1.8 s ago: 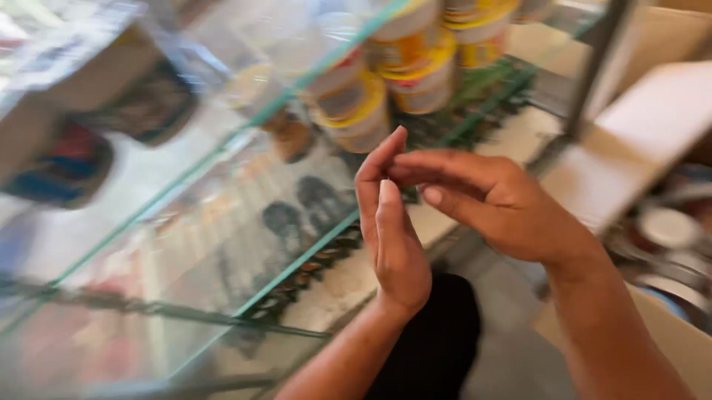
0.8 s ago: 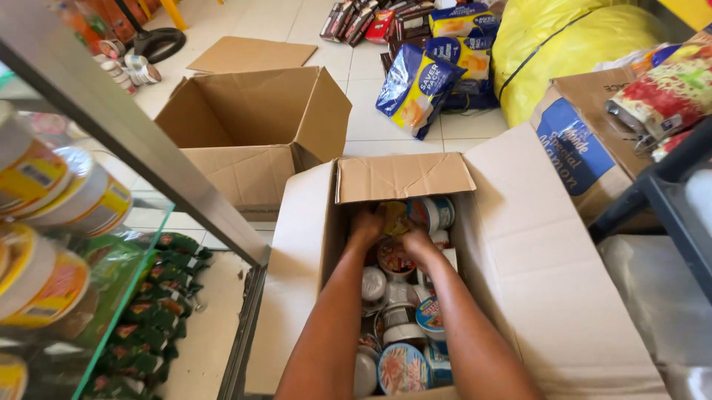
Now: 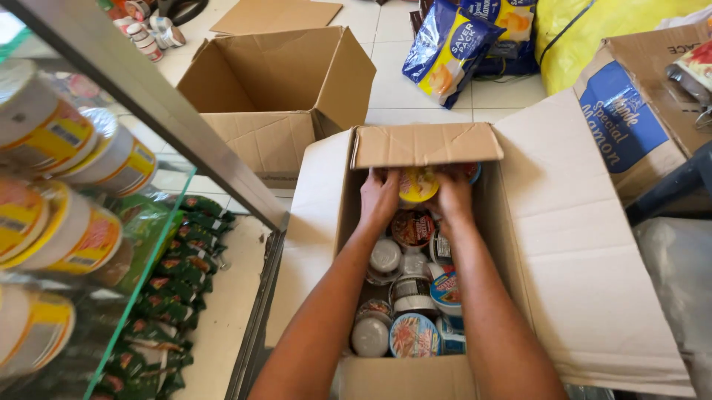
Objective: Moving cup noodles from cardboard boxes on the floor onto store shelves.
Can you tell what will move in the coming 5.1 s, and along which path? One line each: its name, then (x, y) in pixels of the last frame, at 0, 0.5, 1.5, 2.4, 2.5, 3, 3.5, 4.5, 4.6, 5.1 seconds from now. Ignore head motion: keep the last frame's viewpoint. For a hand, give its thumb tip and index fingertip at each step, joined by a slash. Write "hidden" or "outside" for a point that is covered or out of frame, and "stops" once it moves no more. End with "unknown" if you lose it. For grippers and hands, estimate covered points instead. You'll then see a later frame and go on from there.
yellow-lidded noodle cup: (417, 184) (425, 249) hidden outside outside outside hidden hidden hidden hidden
blue-lidded noodle cup: (472, 172) (472, 172) hidden hidden hidden hidden hidden (466, 170) (454, 181) (408, 181)
left hand: (395, 172)/(387, 170) (390, 254)/(396, 234) unknown
right hand: (435, 173)/(438, 165) (453, 259)/(454, 233) outside outside outside outside outside (466, 166)/(502, 151) (466, 163)/(483, 160) (435, 201)/(450, 178)

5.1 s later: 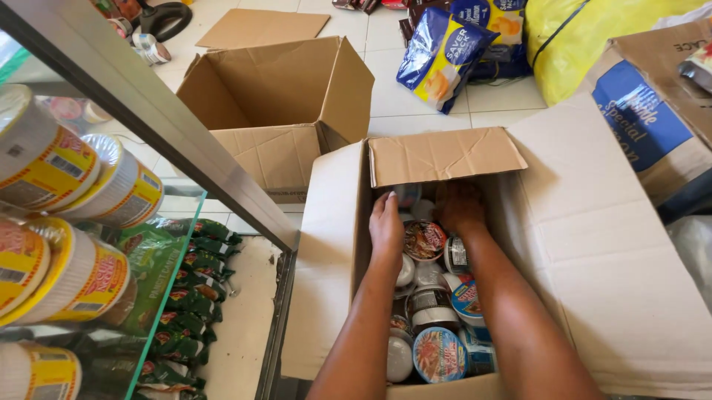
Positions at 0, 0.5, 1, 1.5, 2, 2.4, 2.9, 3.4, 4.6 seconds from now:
yellow-lidded noodle cup: hidden (425, 216) (440, 222) (452, 277) (447, 313) outside hidden outside outside
blue-lidded noodle cup: (406, 196) (403, 199) (414, 223) stops
left hand: (391, 194)/(391, 192) (394, 205)/(395, 203) (401, 206)/(411, 208) (412, 262)/(429, 265) outside/(402, 332) outside unknown
right hand: (432, 212)/(444, 189) (427, 229)/(440, 205) (464, 189)/(447, 202) (479, 282)/(469, 264) (489, 309)/(478, 271) outside unknown

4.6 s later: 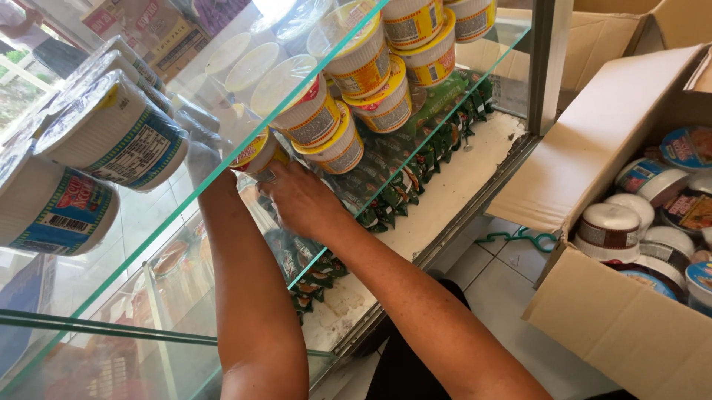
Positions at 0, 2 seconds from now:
yellow-lidded noodle cup: (259, 153) (287, 160)
left hand: (186, 117)/(195, 105) (320, 199)/(306, 178)
right hand: (284, 202)/(261, 189) (402, 259)/(392, 252)

